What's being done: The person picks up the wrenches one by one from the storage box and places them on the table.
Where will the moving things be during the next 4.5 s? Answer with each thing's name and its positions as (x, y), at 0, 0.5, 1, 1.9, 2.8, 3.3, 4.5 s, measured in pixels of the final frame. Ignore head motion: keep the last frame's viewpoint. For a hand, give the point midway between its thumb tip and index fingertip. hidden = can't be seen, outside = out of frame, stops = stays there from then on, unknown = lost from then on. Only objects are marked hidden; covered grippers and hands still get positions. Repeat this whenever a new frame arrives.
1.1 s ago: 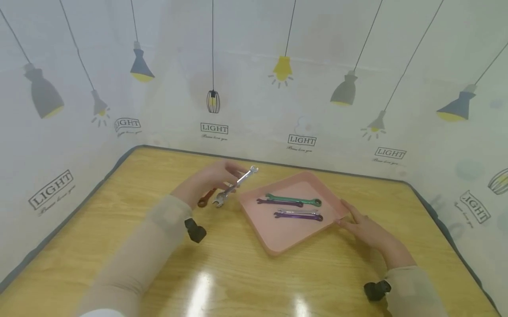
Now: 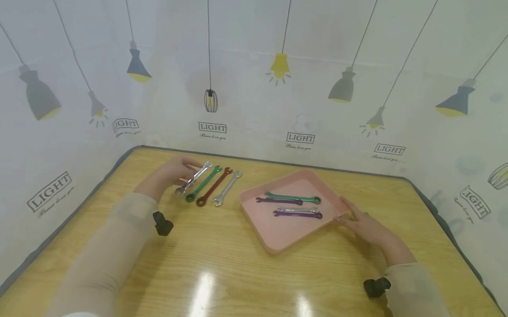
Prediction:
left hand: (203, 172) (201, 173) (202, 173) (201, 173) (225, 164) (252, 167) (301, 202)

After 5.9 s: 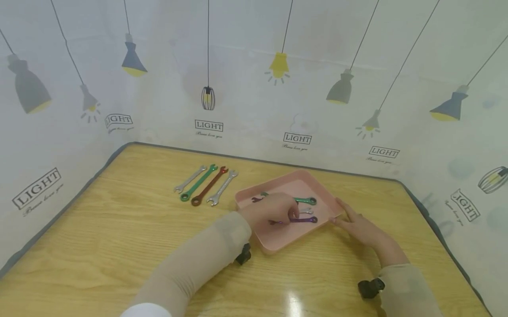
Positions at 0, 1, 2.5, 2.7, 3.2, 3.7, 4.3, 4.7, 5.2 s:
purple combination wrench: (294, 220) (292, 221) (257, 196) (243, 203) (217, 211) (199, 218) (190, 223) stops
left hand: (291, 217) (289, 217) (256, 194) (244, 200) (223, 206) (205, 212) (198, 217) (198, 217) (215, 198)

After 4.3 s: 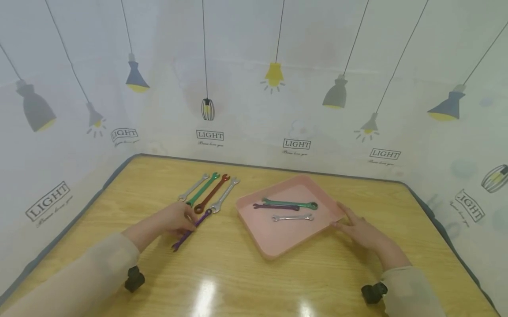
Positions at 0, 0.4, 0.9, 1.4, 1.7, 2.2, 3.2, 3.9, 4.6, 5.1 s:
left hand: (200, 223) (200, 224) (216, 204) (242, 196) (257, 192) (278, 197) (296, 210) (293, 218) stops

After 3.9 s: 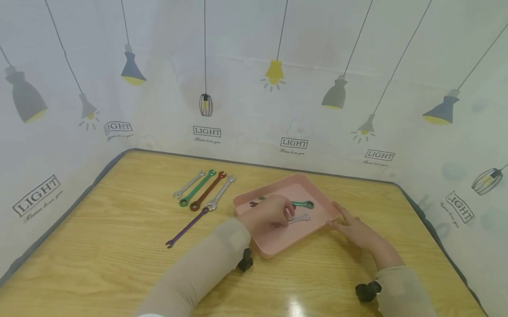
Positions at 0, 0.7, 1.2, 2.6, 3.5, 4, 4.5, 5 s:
small silver open-end wrench: (291, 220) (292, 222) (290, 220) (274, 210) (237, 206) (213, 213) (190, 214) (175, 223)
left hand: (290, 217) (288, 220) (288, 219) (273, 209) (237, 205) (217, 211) (195, 213) (179, 222)

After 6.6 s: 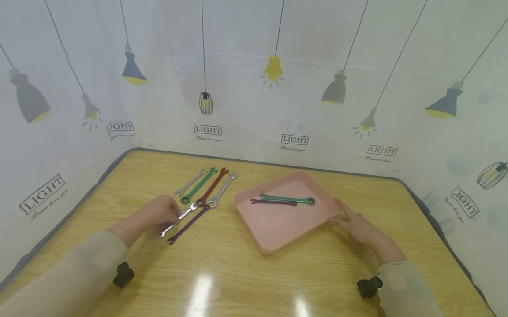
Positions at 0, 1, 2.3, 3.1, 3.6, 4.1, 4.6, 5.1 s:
purple combination wrench: (274, 203) (274, 203) (274, 203) (275, 202) (275, 210) (275, 219) stops
left hand: (183, 218) (218, 202) (278, 197) (281, 203) (279, 208) (278, 216) stops

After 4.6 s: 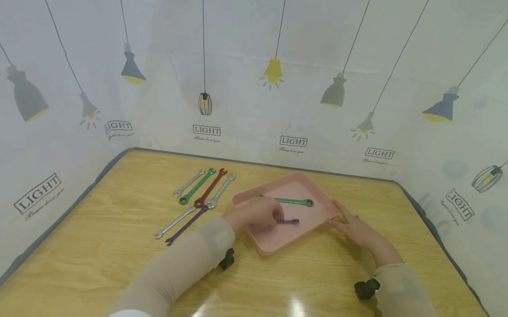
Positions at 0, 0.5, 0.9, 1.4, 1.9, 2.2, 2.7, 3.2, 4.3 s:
purple combination wrench: (277, 222) (276, 219) (275, 213) (269, 206) (257, 202) (241, 205) (205, 203) (174, 206) (155, 221)
left hand: (278, 220) (275, 217) (278, 210) (273, 202) (260, 200) (245, 201) (212, 199) (186, 200) (167, 215)

